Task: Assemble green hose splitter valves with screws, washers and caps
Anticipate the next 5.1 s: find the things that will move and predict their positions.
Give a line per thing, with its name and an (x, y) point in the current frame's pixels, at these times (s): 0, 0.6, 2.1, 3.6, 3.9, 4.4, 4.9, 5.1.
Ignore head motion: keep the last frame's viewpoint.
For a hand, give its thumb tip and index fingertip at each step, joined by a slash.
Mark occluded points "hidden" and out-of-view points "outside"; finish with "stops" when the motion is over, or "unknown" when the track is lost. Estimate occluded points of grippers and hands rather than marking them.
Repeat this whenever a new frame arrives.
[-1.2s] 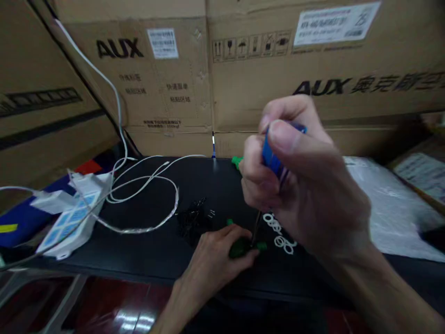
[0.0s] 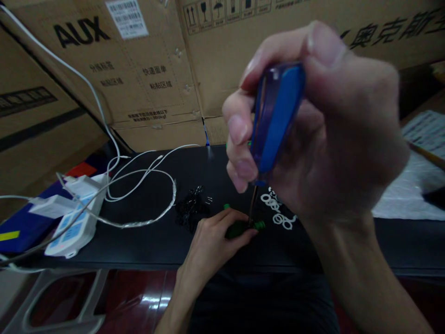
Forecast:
blue-handled screwdriver: (266, 158) (264, 162) (250, 171) (361, 119) (321, 133) (305, 148) (295, 150) (294, 151)
left hand: (253, 232)/(250, 223) (254, 233)/(248, 225) (253, 232)/(248, 224) (200, 210)/(206, 201) (206, 218)/(210, 206) (206, 205)/(209, 194) (204, 190)/(211, 184) (206, 192)/(210, 188)

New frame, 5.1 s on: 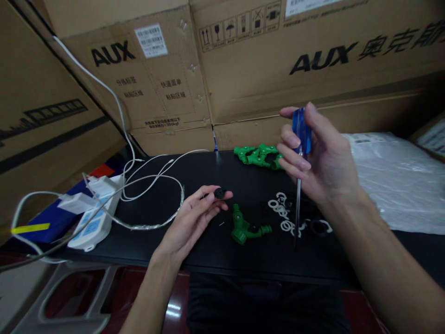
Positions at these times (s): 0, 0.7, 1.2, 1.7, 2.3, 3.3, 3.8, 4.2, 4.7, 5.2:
blue-handled screwdriver: (300, 158) (292, 166) (290, 167) (289, 172) (279, 185) (258, 140) (247, 154) (246, 154) (245, 157) (249, 154)
black valve knob: (220, 193) (232, 216) (234, 215) (234, 213) (237, 216) stops
small silver screw: (222, 224) (222, 224) (222, 224) (222, 224) (222, 224) (232, 211) (238, 213) hidden hidden hidden
left hand: (215, 194)/(219, 191) (240, 225)/(242, 209) (242, 226)/(245, 208) (244, 225)/(243, 212) (224, 213)/(226, 208) (233, 204)/(240, 202) (234, 211)/(242, 211) (230, 212)/(240, 211) (215, 216)/(212, 211) (216, 214)/(213, 216)
right hand: (303, 104)/(289, 115) (285, 115)/(270, 127) (280, 118)/(269, 129) (271, 122)/(262, 135) (250, 143)/(247, 154) (209, 67)/(215, 92) (199, 94)/(206, 115) (193, 84)/(207, 116) (195, 95)/(202, 119) (193, 79)/(205, 115)

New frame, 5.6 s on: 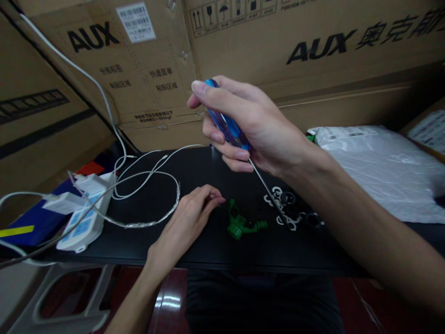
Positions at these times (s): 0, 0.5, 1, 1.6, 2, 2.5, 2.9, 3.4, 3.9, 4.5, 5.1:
blue-handled screwdriver: (244, 148) (243, 149) (241, 150) (244, 132) (244, 128) (245, 128) (246, 129) (242, 134) (243, 138) (232, 142) (221, 144)
left hand: (220, 200)/(220, 202) (229, 206)/(235, 207) (230, 209)/(234, 206) (232, 213)/(239, 211) (229, 210)/(235, 210) (230, 214)/(236, 211) (232, 214)/(237, 213) (234, 212)/(239, 210) (233, 211)/(238, 211) (237, 219)/(237, 207) (237, 219)/(237, 208)
right hand: (180, 57)/(192, 107) (180, 68)/(194, 110) (183, 73)/(193, 112) (217, 11)/(221, 76) unknown

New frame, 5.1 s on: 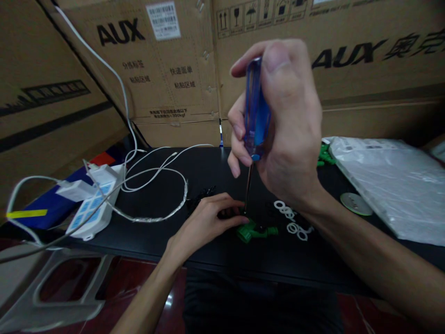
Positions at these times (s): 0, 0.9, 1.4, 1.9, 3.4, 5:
blue-handled screwdriver: (254, 144) (270, 142) (268, 145) (275, 149) (250, 141) (247, 146)

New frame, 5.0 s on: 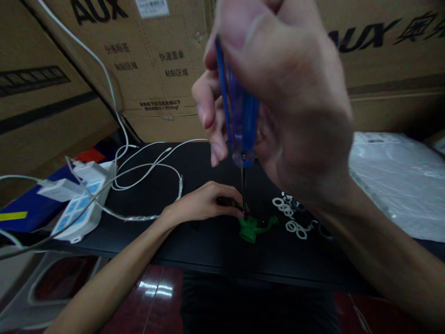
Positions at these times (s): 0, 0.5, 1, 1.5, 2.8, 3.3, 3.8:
blue-handled screwdriver: hidden (242, 141) (247, 141) (254, 136) (254, 135) hidden hidden

